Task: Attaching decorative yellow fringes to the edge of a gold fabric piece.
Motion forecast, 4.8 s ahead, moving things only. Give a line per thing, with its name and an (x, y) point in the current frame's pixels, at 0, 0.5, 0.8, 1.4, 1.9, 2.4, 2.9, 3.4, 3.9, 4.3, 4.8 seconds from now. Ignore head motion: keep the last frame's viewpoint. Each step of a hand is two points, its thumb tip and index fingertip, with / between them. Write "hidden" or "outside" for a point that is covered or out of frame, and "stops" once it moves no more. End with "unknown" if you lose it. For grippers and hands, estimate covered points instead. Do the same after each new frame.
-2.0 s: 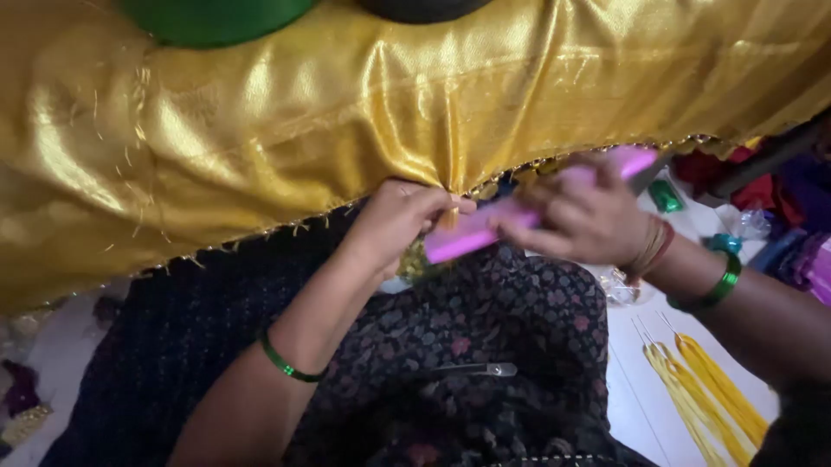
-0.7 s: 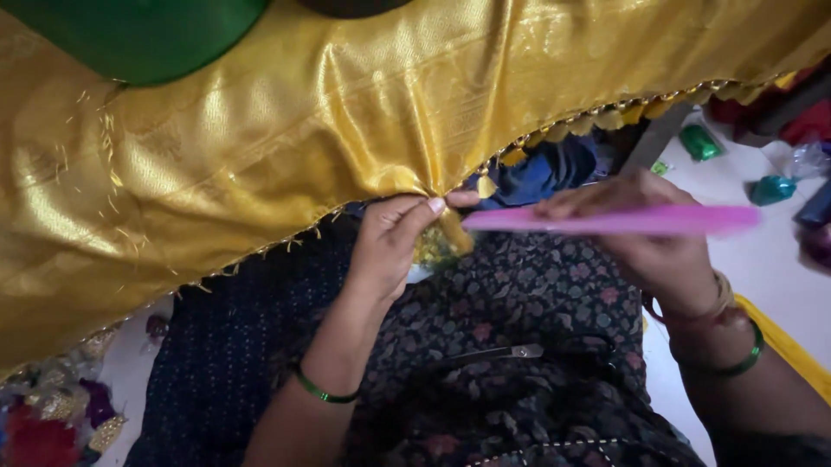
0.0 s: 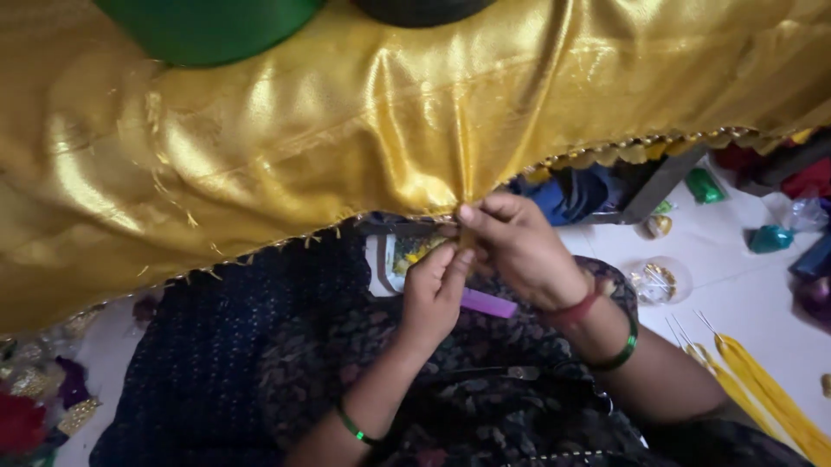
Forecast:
pink plastic comb: (483, 302) (483, 302) (483, 302) (483, 302) (483, 302) (483, 302) (456, 286) (493, 272) (675, 293) (649, 275) (553, 266)
gold satin fabric: (383, 130) (384, 136) (389, 129) (399, 123) (389, 125) (393, 122) (382, 137) (394, 129) (402, 130) (403, 120) (392, 121)
short pale gold tassel thread bundle: (467, 240) (478, 241) (476, 228) (488, 224) (479, 239) (485, 222) (479, 234) (469, 236) (471, 229) (481, 232) (471, 233)
left hand: (469, 253)/(478, 254) (468, 224)/(481, 222) (477, 239)/(471, 236) (489, 218)/(503, 210) (473, 233)/(477, 228) (457, 217)/(458, 206) (476, 220)/(487, 214) (476, 210)/(487, 209) (476, 209)/(491, 197) (472, 219)/(487, 208) (474, 204)/(490, 212)
right hand: (468, 211)/(459, 231) (479, 258)/(478, 254) (490, 203)/(484, 219) (494, 227)/(472, 230) (505, 217)/(499, 215) (492, 220)/(479, 241) (447, 257)/(441, 253) (515, 300)/(506, 280) (593, 289)/(596, 272) (557, 257)/(553, 247) (597, 243)/(588, 228)

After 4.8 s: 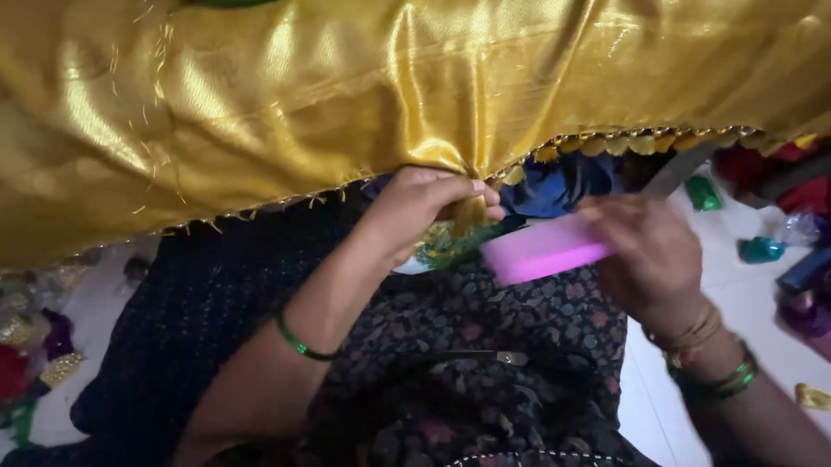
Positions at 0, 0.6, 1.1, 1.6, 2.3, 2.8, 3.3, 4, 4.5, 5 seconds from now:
pink plastic comb: (552, 246) (525, 300) (501, 350) stops
gold satin fabric: (396, 93) (402, 93) (403, 88) (359, 91) (355, 103) (315, 130) (318, 114) (376, 89) (378, 92) (370, 97)
short pale gold tassel thread bundle: (470, 213) (485, 228) (477, 226) (483, 203) (481, 198) (470, 194) (472, 194) (468, 206) (481, 220) (483, 218)
thin gold tying thread: hidden hidden hidden hidden hidden hidden (288, 113) (424, 218) (486, 267) (491, 256)
left hand: (475, 183)/(490, 192) (480, 192)/(490, 198) (478, 219)/(485, 219) (480, 191)/(491, 185) (480, 190)/(486, 180) (478, 188)/(479, 186) (477, 186)/(479, 190) (454, 186)/(471, 184) (472, 194)/(489, 195) (470, 194)/(491, 199)
right hand: (596, 227)/(588, 210) (539, 312)/(513, 291) (493, 197)/(487, 193) (488, 199)/(470, 205) (400, 24)/(397, 15) (194, 19)/(236, 34) (272, 91)/(258, 84) (709, 220)/(698, 225) (482, 257)/(486, 230) (516, 266)/(535, 233)

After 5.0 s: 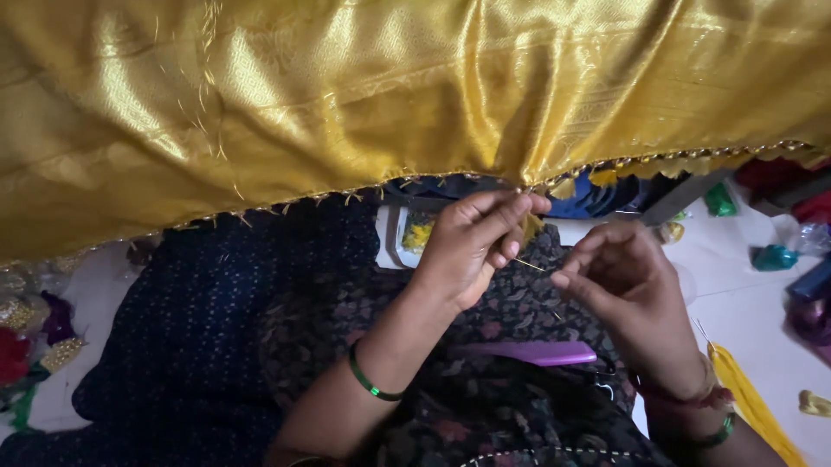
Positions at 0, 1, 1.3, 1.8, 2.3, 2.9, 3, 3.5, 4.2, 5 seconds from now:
gold satin fabric: (422, 88) (423, 87) (403, 81) (396, 84) (403, 82) (409, 86) (409, 87) (403, 83) (407, 91) (426, 88)
short pale gold tassel thread bundle: (530, 227) (507, 238) (493, 229) (483, 217) (480, 208) (465, 222) (462, 223) (479, 235) (477, 222) (512, 218)
thin gold tying thread: (535, 267) (532, 202) (513, 190) (473, 193) (501, 187) (468, 207) (463, 205) (483, 201) (491, 202) (500, 202)
left hand: (520, 201)/(539, 208) (528, 213)/(530, 215) (512, 205)/(515, 207) (490, 205)/(497, 198) (496, 201)/(496, 195) (483, 211)/(475, 202) (478, 206)/(470, 201) (488, 207)/(494, 201) (477, 217)/(480, 206) (484, 201)/(485, 207)
right hand: (561, 280)/(584, 247) (560, 221)/(543, 206) (539, 215)/(523, 199) (479, 192)/(451, 175) (507, 176)/(501, 154) (505, 219)/(478, 201) (482, 194)/(464, 174) (500, 209)/(494, 186) (480, 184)/(467, 172) (523, 199)/(519, 203)

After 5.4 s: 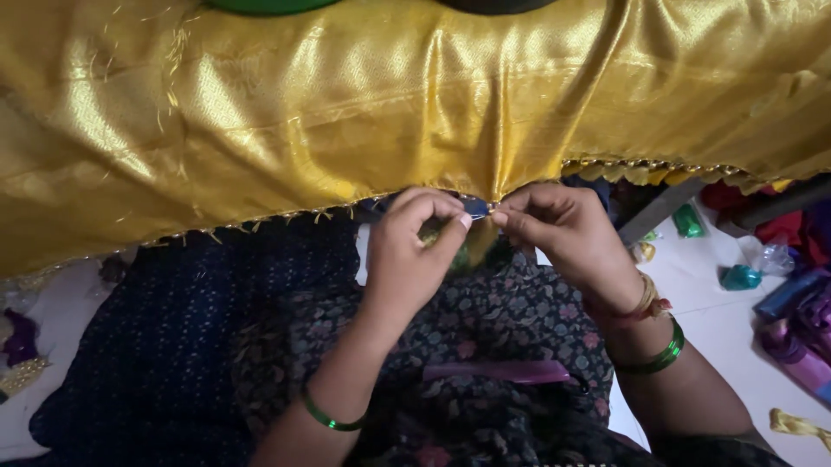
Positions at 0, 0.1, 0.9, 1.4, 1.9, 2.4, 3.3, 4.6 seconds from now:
thin gold tying thread: (479, 217) (478, 213) (472, 224) (501, 240) (475, 213) (484, 221) (485, 222) (481, 215)
left hand: (466, 218)/(458, 217) (459, 213)/(455, 219) (483, 230)/(478, 226) (491, 234)/(491, 225) (479, 229)/(474, 228) (482, 238)/(476, 235) (459, 226)/(464, 209) (474, 221)/(475, 219)
right hand: (502, 218)/(497, 220) (500, 219)/(496, 220) (501, 222)/(501, 215) (523, 247)/(507, 229) (499, 235)/(482, 214) (504, 224)/(500, 212) (507, 235)/(506, 222) (499, 218)/(492, 185)

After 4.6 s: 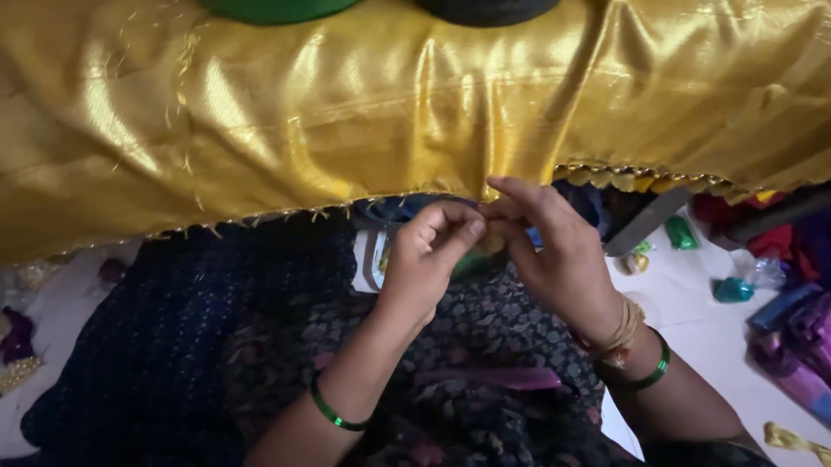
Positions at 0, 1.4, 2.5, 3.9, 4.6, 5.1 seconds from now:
black-handled scissors: hidden hidden hidden (559, 418) (606, 320) (637, 273)
gold satin fabric: (409, 110) (407, 113) (426, 101) (419, 131) (424, 118) (439, 117)
short pale gold tassel thread bundle: (491, 240) (476, 240) (478, 217) (485, 193) (475, 204) (484, 216)
thin gold tying thread: (486, 218) (518, 224) (497, 244) hidden hidden hidden
left hand: (479, 224)/(479, 223) (492, 236)/(484, 228) (491, 235)/(488, 234) (479, 203)/(475, 205) (464, 207)/(459, 206) (495, 195)/(504, 198)
right hand: (504, 221)/(498, 188) (550, 210)/(553, 202) (509, 286)/(505, 272) (610, 459)/(585, 436) (607, 365)/(623, 355) (645, 350)/(675, 313)

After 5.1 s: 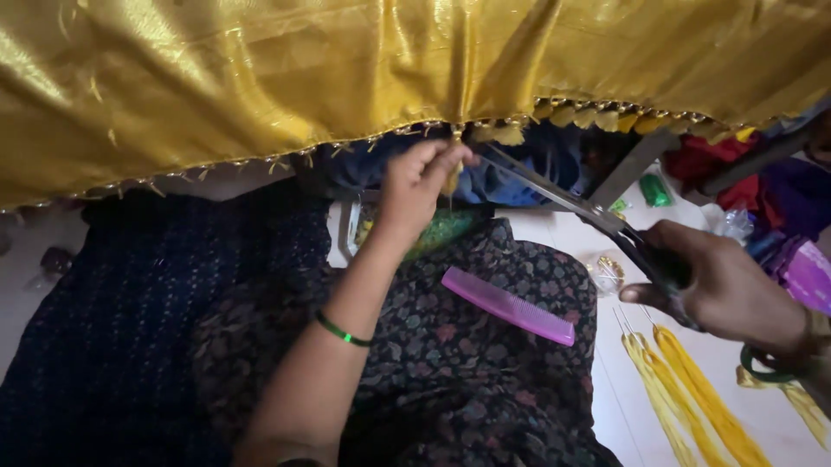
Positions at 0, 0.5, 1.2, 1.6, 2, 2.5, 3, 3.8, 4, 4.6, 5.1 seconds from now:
black-handled scissors: (605, 223) (542, 175) (552, 322) (490, 369) (490, 369) (490, 369) (490, 369) (490, 369) (490, 369) (490, 369) hidden
gold satin fabric: (390, 62) (379, 57) (371, 53) (371, 53) (371, 53) (424, 49) (419, 80) stops
short pale gold tassel thread bundle: (452, 179) (432, 178) (397, 204) (420, 225) (485, 209) (736, 117) (709, 288) (595, 392) (595, 392) (595, 392) hidden
orange-yellow thread bundle with needle: (704, 396) (704, 396) (704, 396) (704, 396) (704, 396) (704, 396) (704, 396) (704, 396) (785, 317) (779, 344) (560, 297)
left hand: (458, 151)/(469, 155) (444, 167)/(449, 167) (400, 200)/(408, 199) (402, 210)/(414, 208) (330, 203)/(322, 176) (167, 176)/(176, 160) (300, 203)/(310, 188) (347, 267)/(353, 262) (372, 281)/(378, 276) (434, 291)/(440, 291) (561, 320)/(568, 306)
right hand: (616, 298)/(644, 260) (563, 244)/(582, 195) (569, 360)/(555, 331) (473, 305)/(461, 262) (503, 221)/(496, 224) (731, 138)/(716, 129) (724, 326)/(712, 328) (669, 318)/(671, 319) (648, 302)/(657, 298) outside (583, 299)/(571, 288)

